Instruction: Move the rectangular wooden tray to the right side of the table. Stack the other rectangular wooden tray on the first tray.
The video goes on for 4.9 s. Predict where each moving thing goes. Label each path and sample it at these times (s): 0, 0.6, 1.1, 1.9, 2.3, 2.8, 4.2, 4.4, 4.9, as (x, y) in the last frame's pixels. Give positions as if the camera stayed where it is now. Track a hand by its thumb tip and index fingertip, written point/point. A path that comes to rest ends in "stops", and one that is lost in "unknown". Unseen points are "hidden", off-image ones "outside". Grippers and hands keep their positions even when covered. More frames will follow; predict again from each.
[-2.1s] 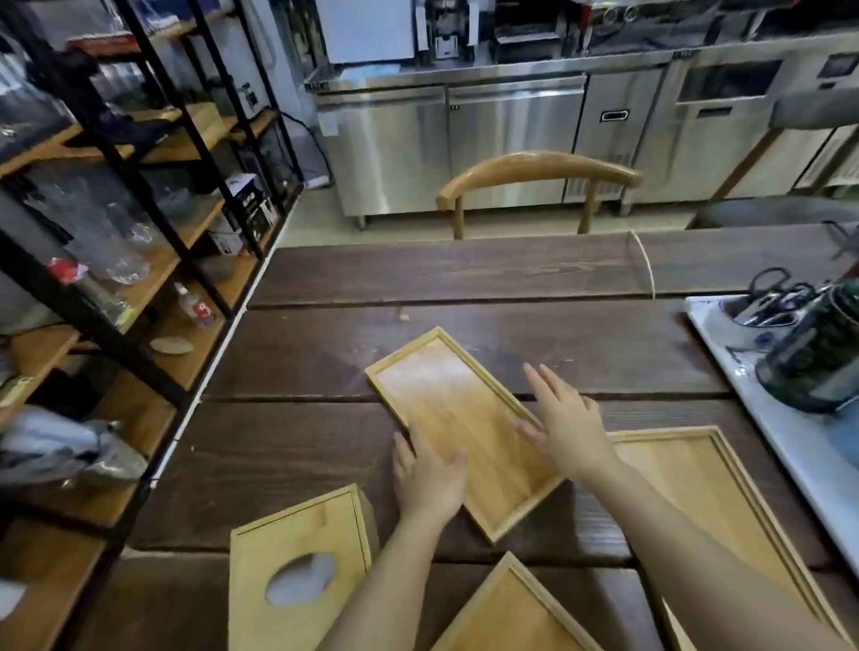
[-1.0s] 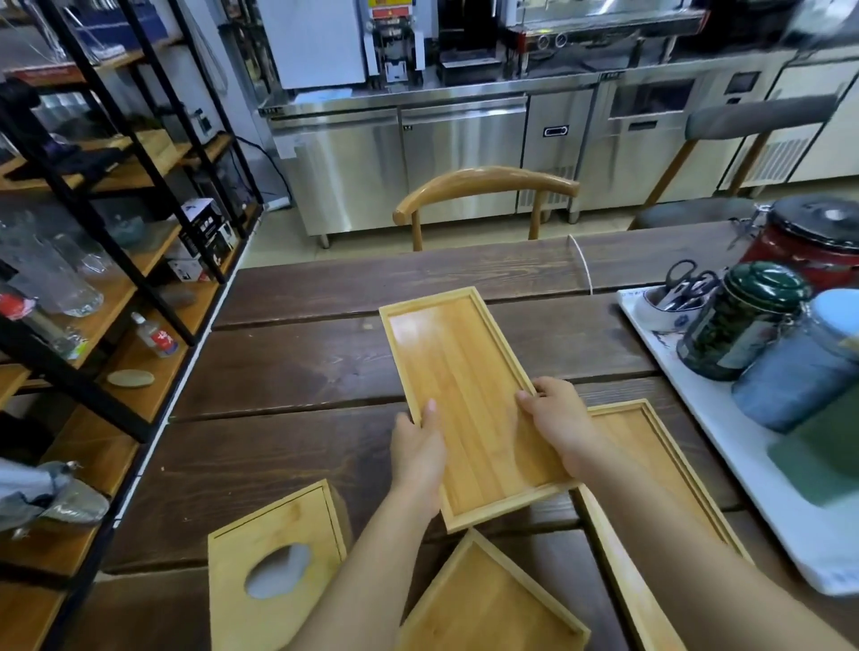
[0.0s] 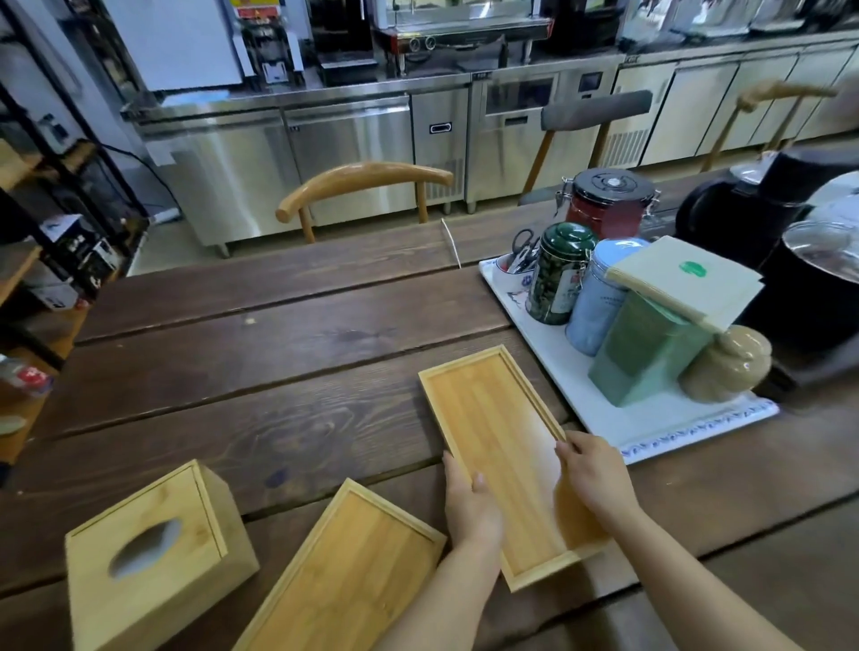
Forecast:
rectangular wooden tray: (346, 577) (346, 577) (346, 577) outside outside (414, 471) (512, 440) stops
left hand: (474, 471)/(445, 444) (472, 467)/(445, 437) (390, 485)/(375, 460) outside outside (404, 528)/(351, 471) (491, 475)/(455, 438) (496, 466)/(453, 442) (495, 470)/(452, 446)
right hand: (563, 443)/(572, 464) (560, 437)/(558, 447) (468, 426)/(470, 406) (354, 535)/(378, 490) (384, 514)/(388, 519) (546, 443)/(540, 440) (575, 450)/(580, 476) (569, 451)/(558, 448) (569, 457)/(555, 452)

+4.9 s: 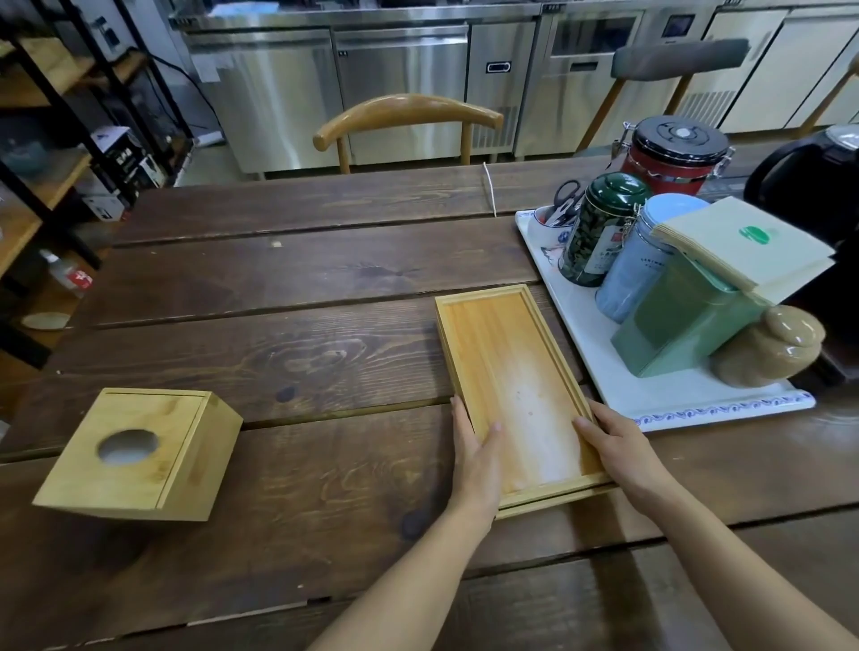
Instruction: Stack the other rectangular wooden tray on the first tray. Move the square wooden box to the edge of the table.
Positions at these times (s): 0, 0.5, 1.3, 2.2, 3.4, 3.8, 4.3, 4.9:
rectangular wooden tray: (518, 392) (518, 391) (523, 389) (525, 398) (522, 389) (533, 345) (539, 341) (533, 323)
left hand: (498, 417)/(458, 389) (551, 492)/(522, 430) (519, 507)/(510, 493) (475, 345)/(443, 336) (477, 380)/(452, 349) (495, 332)/(471, 307) (505, 328)/(476, 302) (350, 333)/(348, 324)
right hand: (575, 415)/(561, 408) (563, 459)/(569, 393) (592, 499)/(596, 479) (543, 334)/(543, 329) (564, 376)/(550, 361) (570, 315)/(556, 317) (569, 313)/(560, 310) (446, 304)/(451, 292)

